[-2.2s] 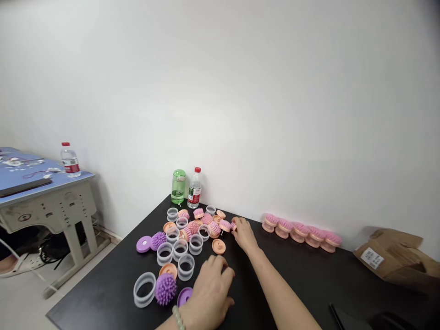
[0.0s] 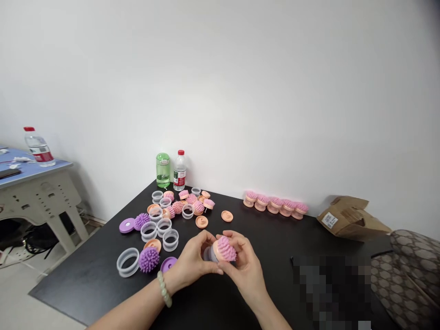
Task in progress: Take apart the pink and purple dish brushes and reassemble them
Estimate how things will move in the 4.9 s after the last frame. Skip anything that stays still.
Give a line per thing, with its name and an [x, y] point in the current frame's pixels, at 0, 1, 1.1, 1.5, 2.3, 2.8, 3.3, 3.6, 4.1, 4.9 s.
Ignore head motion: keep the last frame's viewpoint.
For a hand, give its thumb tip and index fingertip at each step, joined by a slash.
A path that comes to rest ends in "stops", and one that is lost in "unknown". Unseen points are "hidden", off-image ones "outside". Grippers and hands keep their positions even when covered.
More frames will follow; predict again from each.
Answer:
pink bristle brush head: [224, 249] [224, 250] [224, 250] [224, 258] [227, 254] [227, 257] [230, 257] [230, 256] [228, 248] [219, 255]
left hand: [229, 274]/[217, 247] [226, 264]/[215, 245] [226, 263]/[214, 244] [220, 255]/[214, 247] [218, 252]/[219, 244] [220, 249]/[218, 250] [227, 267]/[220, 251] [222, 259]/[217, 235] [221, 255]/[217, 237] [211, 265]/[222, 243]
right hand: [219, 260]/[227, 246] [220, 259]/[222, 240] [220, 260]/[222, 240] [222, 266]/[219, 247] [226, 262]/[227, 240] [227, 262]/[223, 246] [225, 254]/[224, 245] [227, 244]/[225, 243] [223, 251]/[228, 237] [218, 259]/[222, 236]

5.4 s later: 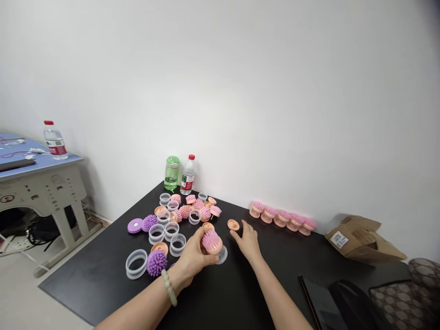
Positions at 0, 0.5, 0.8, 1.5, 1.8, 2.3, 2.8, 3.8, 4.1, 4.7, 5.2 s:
pink bristle brush head: [212, 242] [208, 246] [224, 255] [234, 255] [229, 257] [226, 262] [233, 267] [233, 253] [227, 253] [227, 261] [222, 259]
clear plastic brush body: [220, 253] [221, 249] [228, 259] [230, 258] [231, 260] [231, 266] [237, 276] [230, 259] [230, 261] [231, 267] [231, 262]
round orange brush cap: [233, 225] [233, 241] [238, 261] [243, 261] [245, 263] [245, 268] [248, 270] [246, 263] [244, 263] [243, 269] [240, 262]
left hand: [222, 261]/[215, 235] [225, 262]/[215, 239] [231, 272]/[221, 248] [236, 266]/[230, 254] [236, 267]/[231, 257] [233, 259]/[232, 264] [241, 293]/[236, 261] [235, 259]/[230, 254] [232, 251]/[227, 257] [238, 284]/[232, 256] [232, 277]/[229, 252]
right hand: [233, 229]/[237, 221] [233, 245]/[231, 234] [233, 275]/[232, 246] [228, 271]/[236, 250] [234, 274]/[238, 248] [237, 278]/[237, 253] [236, 267]/[233, 260] [235, 270]/[234, 248] [235, 271]/[235, 251] [238, 266]/[233, 262] [234, 266]/[231, 252]

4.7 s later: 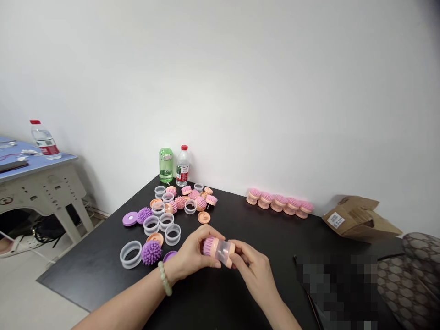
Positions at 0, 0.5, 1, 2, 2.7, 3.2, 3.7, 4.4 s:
pink bristle brush head: [210, 247] [209, 245] [223, 246] [243, 231] [244, 193] stops
clear plastic brush body: [223, 252] [223, 248] [225, 256] [239, 239] hidden hidden hidden hidden
round orange brush cap: [230, 254] [229, 247] [227, 260] [236, 241] [241, 201] stops
clear plastic brush body: [190, 207] [190, 207] [190, 207] [190, 207] [190, 207] [190, 207] [195, 219] [183, 208]
left hand: [228, 268]/[224, 243] [224, 261]/[222, 239] [223, 264]/[222, 234] [196, 217]/[193, 207] [194, 221]/[191, 208] [176, 206]/[171, 198] [192, 227]/[191, 206] [183, 208]/[174, 200]
right hand: [230, 251]/[226, 248] [226, 252]/[224, 238] [226, 257]/[222, 247] [241, 234]/[243, 222] [243, 196]/[247, 193] [209, 204]/[208, 197] [197, 221]/[193, 224] [198, 209]/[195, 196]

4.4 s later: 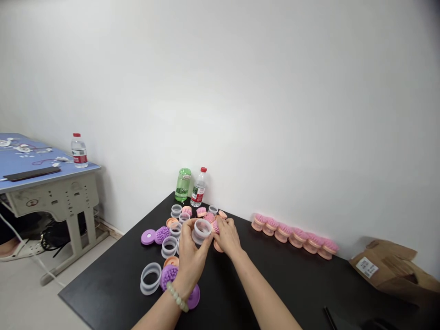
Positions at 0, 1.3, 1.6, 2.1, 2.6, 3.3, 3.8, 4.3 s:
pink bristle brush head: [216, 225] [255, 282] [256, 286] [256, 288] [258, 289] [256, 294] [251, 298] [257, 288]
clear plastic brush body: [201, 231] [233, 278] [233, 282] [236, 286] [236, 284] [233, 289] [230, 295] [236, 280]
left hand: [209, 232]/[199, 222] [248, 296]/[247, 270] [250, 301]/[248, 273] [246, 293]/[256, 280] [252, 301]/[248, 277] [247, 267]/[242, 288] [241, 261]/[239, 302] [256, 287]/[248, 277]
right hand: [214, 233]/[212, 219] [244, 291]/[251, 268] [244, 295]/[251, 274] [246, 292]/[252, 283] [246, 298]/[252, 281] [251, 297]/[251, 287] [255, 309]/[245, 302] [247, 287]/[250, 281]

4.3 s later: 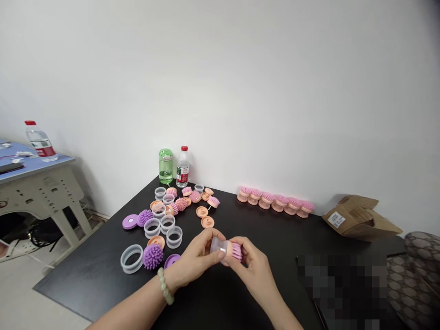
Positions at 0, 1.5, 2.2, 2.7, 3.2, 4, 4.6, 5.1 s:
pink bristle brush head: [234, 253] [226, 254] [195, 225] [218, 243] [215, 239] [212, 238] [213, 243] [219, 252]
clear plastic brush body: [219, 248] [216, 258] [208, 226] [227, 247] [225, 244] [223, 243] [224, 246] [231, 253]
round orange brush cap: [208, 222] [208, 222] [223, 237] [235, 249] [235, 247] [232, 245] [233, 248] [238, 253]
left hand: [229, 254]/[224, 245] [223, 265]/[228, 245] [209, 230]/[201, 217] [226, 251]/[219, 237] [223, 243]/[218, 238] [221, 239]/[218, 238] [227, 259]/[219, 241] [227, 259]/[229, 249]
right hand: [223, 254]/[228, 248] [224, 252]/[226, 245] [209, 230]/[208, 225] [224, 262]/[225, 236] [222, 258]/[228, 233] [232, 253]/[230, 229] [233, 252]/[227, 236] [236, 237]/[221, 261]

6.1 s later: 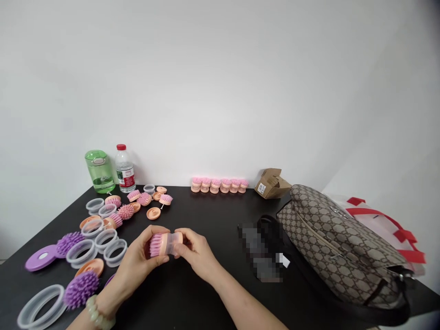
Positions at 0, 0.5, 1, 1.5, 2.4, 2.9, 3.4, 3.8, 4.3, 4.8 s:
pink bristle brush head: [159, 245] [163, 243] [187, 201] [188, 185] stops
clear plastic brush body: [173, 244] [173, 249] [187, 208] hidden hidden hidden hidden hidden hidden hidden
round orange brush cap: [179, 240] [177, 247] [186, 211] [186, 193] stops
pink bristle brush head: [166, 199] [166, 199] [166, 199] [166, 199] [166, 199] [164, 202] [182, 214] [184, 242] [180, 247] [180, 258]
clear plastic brush body: [115, 252] [115, 252] [115, 252] [115, 252] [101, 248] [129, 248] [161, 248] [166, 248] [163, 250] [161, 261]
round orange brush cap: [153, 214] [153, 214] [153, 214] [153, 214] [162, 243] [171, 239] stops
left hand: [173, 254]/[169, 234] [171, 253]/[165, 232] [165, 261]/[168, 230] [184, 263]/[178, 235] [127, 250]/[136, 242] [129, 258]/[140, 250] [166, 253]/[163, 240] [175, 253]/[174, 237] [177, 259]/[175, 239] [174, 254]/[176, 254]
right hand: [171, 245]/[171, 237] [171, 257]/[166, 236] [186, 210]/[189, 209] [186, 191]/[190, 189] [161, 244]/[159, 246] [164, 207]/[163, 197] [177, 217]/[182, 205] [179, 253]/[181, 231] [174, 260]/[177, 237] [178, 262]/[172, 252]

